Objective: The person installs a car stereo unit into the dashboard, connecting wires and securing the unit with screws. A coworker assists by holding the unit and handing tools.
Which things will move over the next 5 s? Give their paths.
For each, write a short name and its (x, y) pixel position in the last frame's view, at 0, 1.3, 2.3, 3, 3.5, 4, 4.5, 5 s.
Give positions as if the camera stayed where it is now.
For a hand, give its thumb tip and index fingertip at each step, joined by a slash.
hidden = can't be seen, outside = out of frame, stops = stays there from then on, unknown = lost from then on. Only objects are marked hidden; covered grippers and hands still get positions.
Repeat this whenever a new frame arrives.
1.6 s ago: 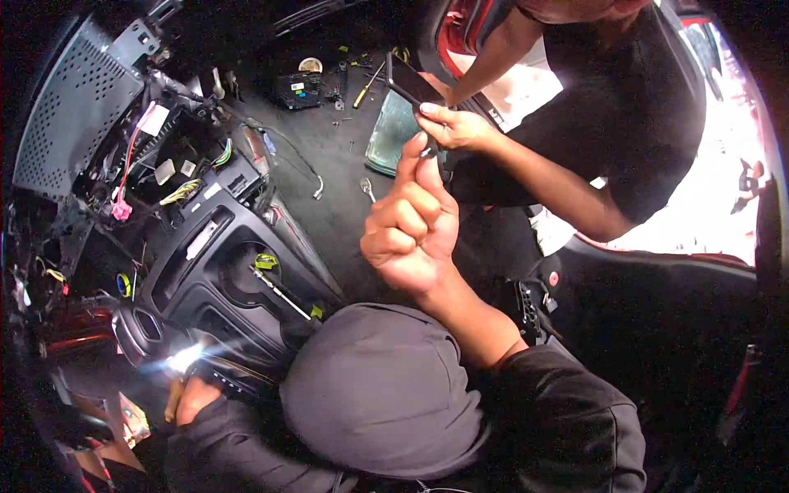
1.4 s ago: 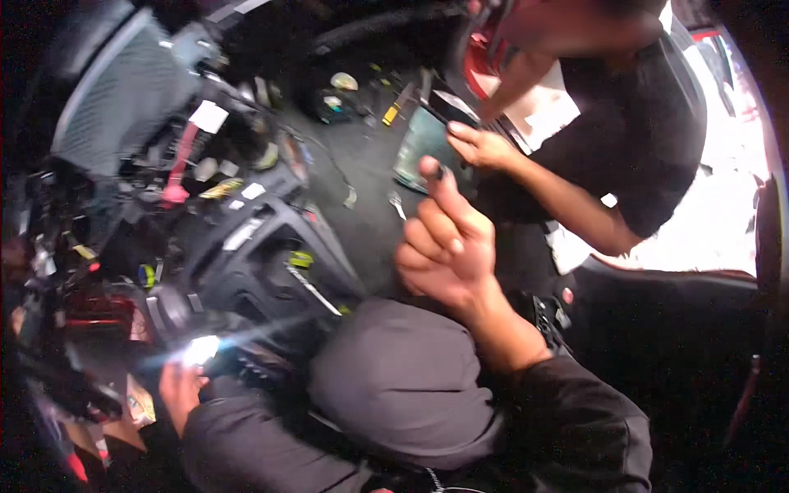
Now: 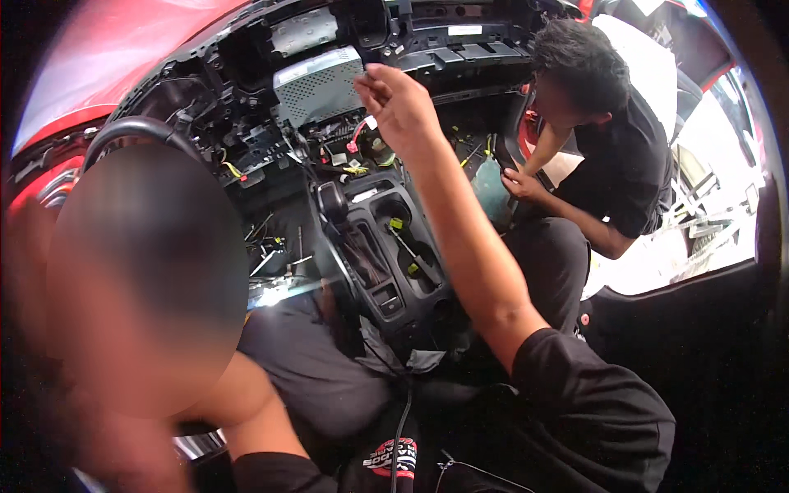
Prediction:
small dark screw: (365, 74) (386, 93) (373, 80) (372, 78) (374, 74) (372, 77) hidden hidden
left hand: (27, 313)/(82, 263) (332, 93)/(324, 56) (334, 108)/(323, 66) stops
right hand: (371, 72)/(364, 75) (384, 98)/(389, 94) (373, 82)/(376, 80) (375, 81)/(375, 77) (372, 77)/(385, 78) (374, 79)/(389, 80) (380, 70)/(372, 84) (375, 77)/(366, 89)

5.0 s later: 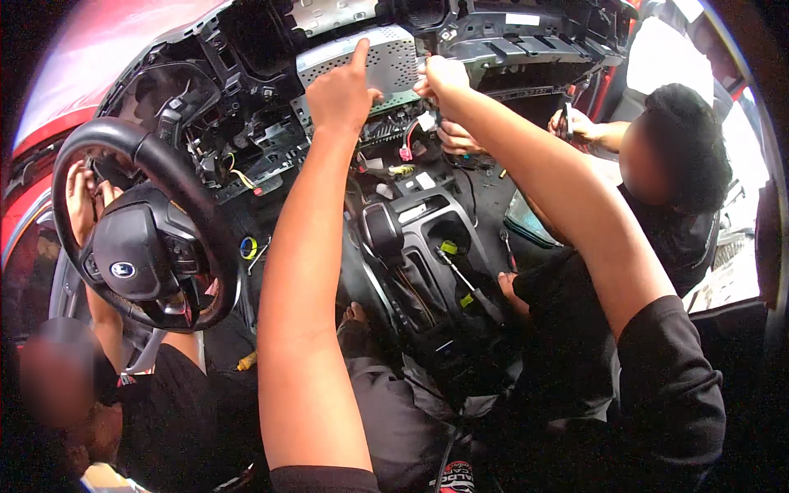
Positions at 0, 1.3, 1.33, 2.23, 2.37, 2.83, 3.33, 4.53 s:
right hand: (430, 63)/(418, 77) (424, 65)/(437, 70) (425, 62)/(437, 68) (429, 58)/(442, 64) stops

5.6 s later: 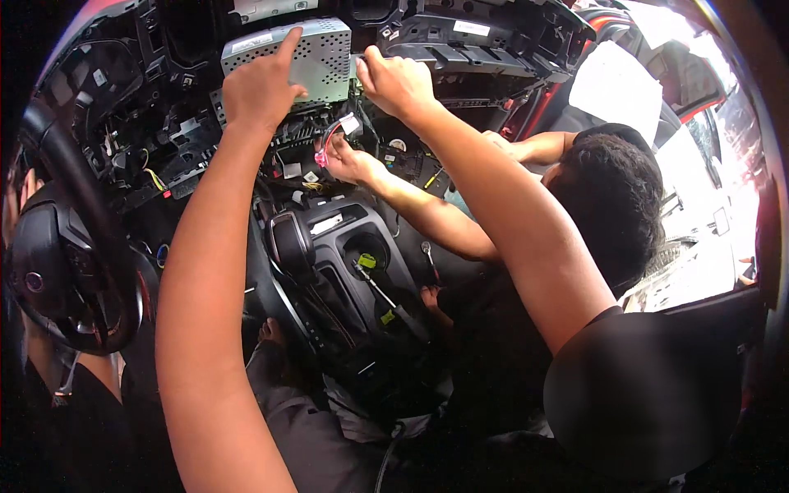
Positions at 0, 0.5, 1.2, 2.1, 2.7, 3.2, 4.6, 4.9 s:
small dark screw: hidden hidden hidden hidden (258, 56) (290, 48) (360, 77) (361, 78)
left hand: (301, 90)/(300, 31) (302, 89)/(300, 30) (308, 80)/(294, 33) outside/(283, 45) (263, 11)/(276, 48) outside/(298, 43) (295, 79)/(283, 35) (297, 78)/(284, 34)
right hand: (364, 68)/(377, 62) (364, 69)/(377, 62) (366, 53)/(372, 70) (269, 50)/(272, 44) (265, 51)/(266, 49) (295, 37)/(293, 42) (360, 84)/(367, 75) (364, 85)/(369, 77)

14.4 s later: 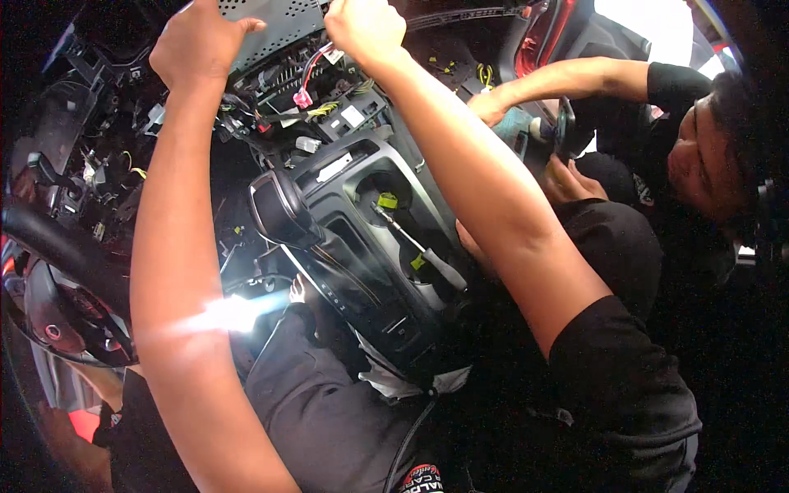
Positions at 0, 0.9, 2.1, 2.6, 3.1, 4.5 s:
left hand: (229, 28)/outside (258, 21)/outside (188, 111)/(202, 107) (200, 89)/(214, 83) (236, 180)/(227, 181) (272, 195)/(255, 192)
right hand: outside/(350, 14) (338, 5)/(352, 17) (188, 140)/(183, 128) (215, 119)/(181, 122) (204, 73)/(179, 83) (206, 86)/(204, 86)

